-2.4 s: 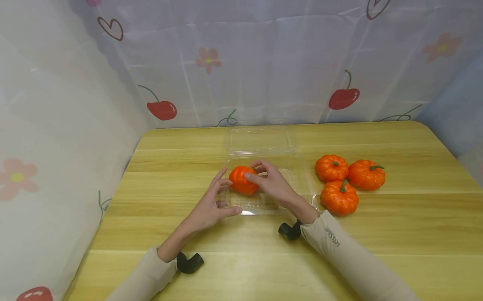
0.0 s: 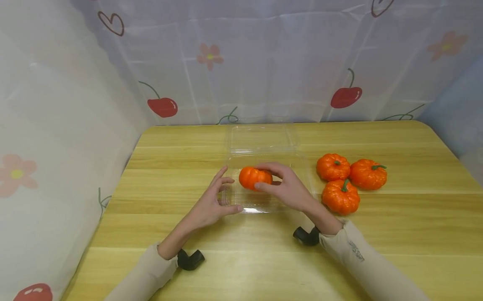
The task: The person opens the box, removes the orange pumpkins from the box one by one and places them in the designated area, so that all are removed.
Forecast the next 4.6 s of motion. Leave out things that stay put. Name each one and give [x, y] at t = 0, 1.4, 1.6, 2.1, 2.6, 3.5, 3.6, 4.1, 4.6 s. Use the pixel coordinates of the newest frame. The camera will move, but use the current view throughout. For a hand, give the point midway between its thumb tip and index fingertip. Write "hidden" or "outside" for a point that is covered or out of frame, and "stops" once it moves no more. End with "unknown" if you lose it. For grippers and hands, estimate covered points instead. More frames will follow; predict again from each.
small orange pumpkin: [255, 178] [292, 186] [300, 187] [325, 188] [366, 191] [382, 201] [381, 202] [377, 202] [375, 202]
right hand: [256, 177] [293, 191] [300, 191] [323, 194] [366, 199] [380, 203] [380, 204] [378, 205] [380, 197]

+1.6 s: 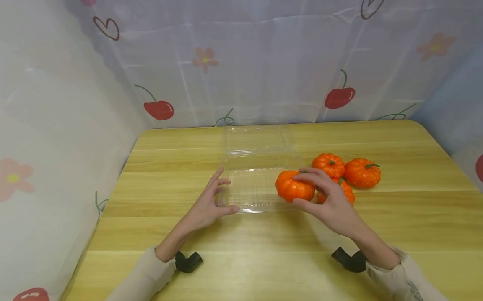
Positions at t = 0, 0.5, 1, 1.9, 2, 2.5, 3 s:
small orange pumpkin: [295, 186] [319, 187] [360, 190] [375, 199] [375, 200] [371, 200] [369, 201]
right hand: [295, 191] [318, 193] [359, 197] [374, 201] [374, 202] [372, 203] [374, 195]

